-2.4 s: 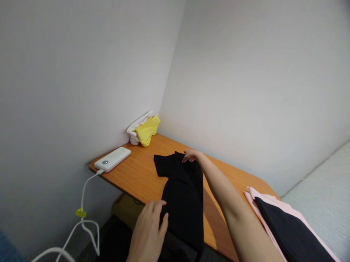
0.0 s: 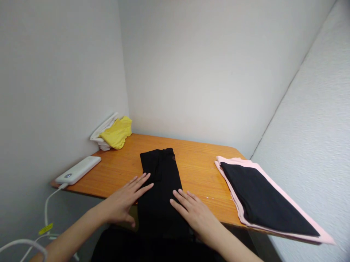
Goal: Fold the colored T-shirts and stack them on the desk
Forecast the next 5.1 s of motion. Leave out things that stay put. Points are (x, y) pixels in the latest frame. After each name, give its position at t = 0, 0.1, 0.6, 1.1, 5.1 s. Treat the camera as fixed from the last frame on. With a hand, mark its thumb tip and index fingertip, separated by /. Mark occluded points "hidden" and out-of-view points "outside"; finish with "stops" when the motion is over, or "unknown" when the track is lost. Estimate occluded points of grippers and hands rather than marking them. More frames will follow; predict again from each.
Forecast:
black T-shirt: (162, 191) (163, 191) (162, 181) (171, 183) (315, 222)
yellow T-shirt: (116, 133) (116, 133) (116, 133) (116, 133) (192, 198)
left hand: (135, 216)/(153, 185) (134, 204)/(155, 191) (147, 179)/(145, 175) (152, 176)/(152, 180) (156, 165)/(156, 162)
right hand: (188, 219)/(170, 201) (190, 220)/(172, 206) (176, 174)/(183, 179) (187, 181)/(189, 177) (238, 182)/(230, 180)

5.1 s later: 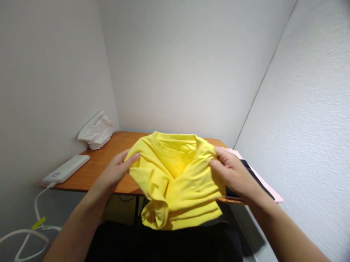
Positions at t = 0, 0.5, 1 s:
yellow T-shirt: (176, 180) (161, 189) (154, 193)

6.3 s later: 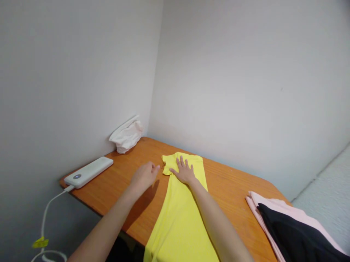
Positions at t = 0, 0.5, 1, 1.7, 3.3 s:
yellow T-shirt: (183, 211) (180, 198) (179, 199) (181, 202) (187, 234)
left hand: (157, 170)/(154, 174) (171, 156)/(168, 154) (187, 154)/(184, 156) (187, 176)/(192, 168) outside

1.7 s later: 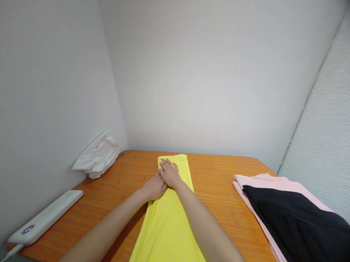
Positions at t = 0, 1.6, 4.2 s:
yellow T-shirt: (167, 215) outside (167, 242)
left hand: (169, 183)/(173, 172) outside (160, 206)/(153, 211)
right hand: (160, 169)/(159, 163) outside (189, 226)/(197, 218)

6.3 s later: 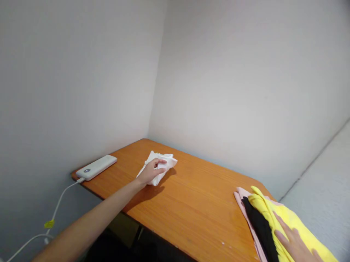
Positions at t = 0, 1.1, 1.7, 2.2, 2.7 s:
white T-shirt: (159, 166) (170, 203) outside outside (193, 235)
left hand: (165, 168)/(165, 162) (195, 216)/(188, 221) (155, 164)/(147, 160) unknown
right hand: (281, 233)/(277, 208) (195, 215)/(192, 215) (302, 221)/(287, 219) unknown

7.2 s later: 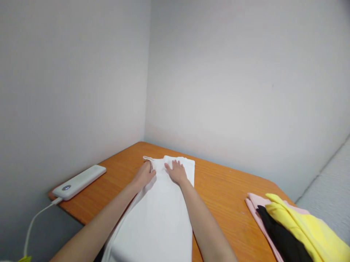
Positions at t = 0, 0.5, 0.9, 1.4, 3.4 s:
white T-shirt: (159, 215) (157, 214) (161, 214) (159, 213) (158, 249)
left hand: (154, 172)/(156, 169) (153, 178)/(160, 175) (151, 178)/(156, 176) (149, 176)/(151, 176) unknown
right hand: (166, 165)/(172, 160) (174, 163)/(177, 158) (173, 164)/(175, 163) (173, 161)/(172, 159) (228, 257)/(199, 237)

